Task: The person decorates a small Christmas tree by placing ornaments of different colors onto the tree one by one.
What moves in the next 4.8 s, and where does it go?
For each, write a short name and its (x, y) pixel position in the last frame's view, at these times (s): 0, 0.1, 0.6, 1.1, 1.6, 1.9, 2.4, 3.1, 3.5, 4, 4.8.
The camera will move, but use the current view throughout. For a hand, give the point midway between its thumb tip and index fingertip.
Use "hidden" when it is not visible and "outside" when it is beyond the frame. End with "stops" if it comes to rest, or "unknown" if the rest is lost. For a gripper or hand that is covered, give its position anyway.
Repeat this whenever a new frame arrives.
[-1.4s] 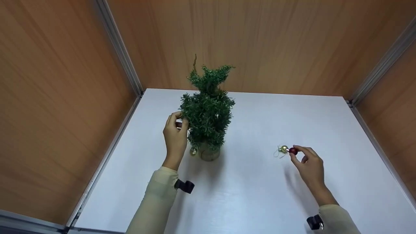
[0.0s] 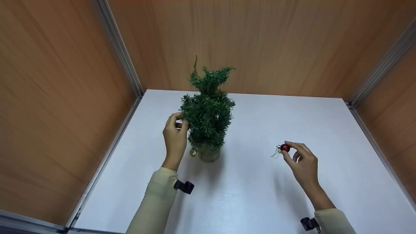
red ball ornament: (285, 148) (285, 148) (281, 147) (277, 149) (273, 150) (272, 150) (269, 151) (263, 153) (259, 152) (256, 152) (249, 153)
right hand: (281, 147) (281, 147) (277, 147) (273, 148) (269, 150) (268, 150) (265, 151) (259, 152) (256, 151) (252, 152) (246, 152)

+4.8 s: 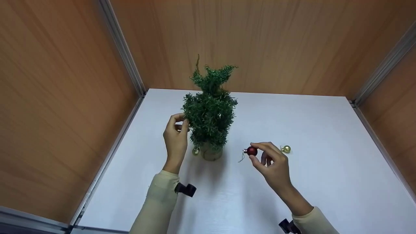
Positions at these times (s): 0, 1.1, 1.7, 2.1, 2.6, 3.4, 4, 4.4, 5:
red ball ornament: (252, 151) (247, 150) (244, 149) (242, 150) (239, 152) (239, 155) (233, 160) (222, 158) (220, 161)
left hand: (184, 117) (188, 128) (209, 141) (222, 150) (228, 155) (224, 153) (220, 153) (219, 151) (217, 150)
right hand: (248, 151) (243, 150) (240, 149) (238, 151) (235, 152) (235, 154) (230, 161) (223, 160) (216, 153)

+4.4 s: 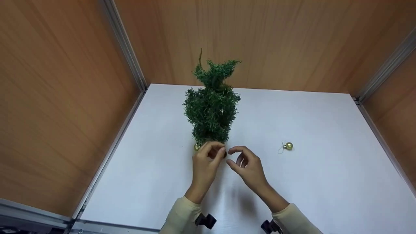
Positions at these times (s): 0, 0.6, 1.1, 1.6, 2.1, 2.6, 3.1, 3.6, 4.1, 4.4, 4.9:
red ball ornament: (224, 155) (222, 158) (219, 156) (215, 155) (213, 153) (215, 154) stops
left hand: (221, 147) (219, 146) (213, 143) (209, 141) (208, 140) (210, 140) (211, 144) (200, 140) (194, 133) stops
right hand: (225, 156) (218, 149) (215, 146) (213, 143) (214, 142) (215, 143) (217, 147) (228, 148) (260, 140) (276, 137) (286, 140)

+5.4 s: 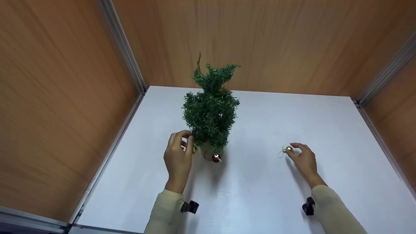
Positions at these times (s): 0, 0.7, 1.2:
gold ball ornament: (289, 150) (291, 143) (291, 140)
right hand: (286, 148) (285, 143) (282, 140)

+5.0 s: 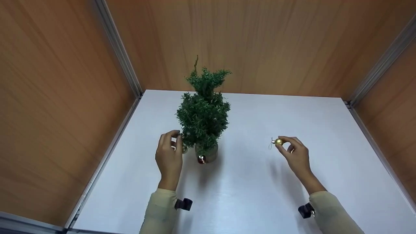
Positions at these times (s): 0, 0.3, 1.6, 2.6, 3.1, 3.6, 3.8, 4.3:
gold ball ornament: (278, 142) (276, 142) (268, 143) (263, 141) (258, 141) (257, 141) stops
right hand: (274, 141) (272, 142) (264, 143) (259, 141) (254, 141) (253, 141) stops

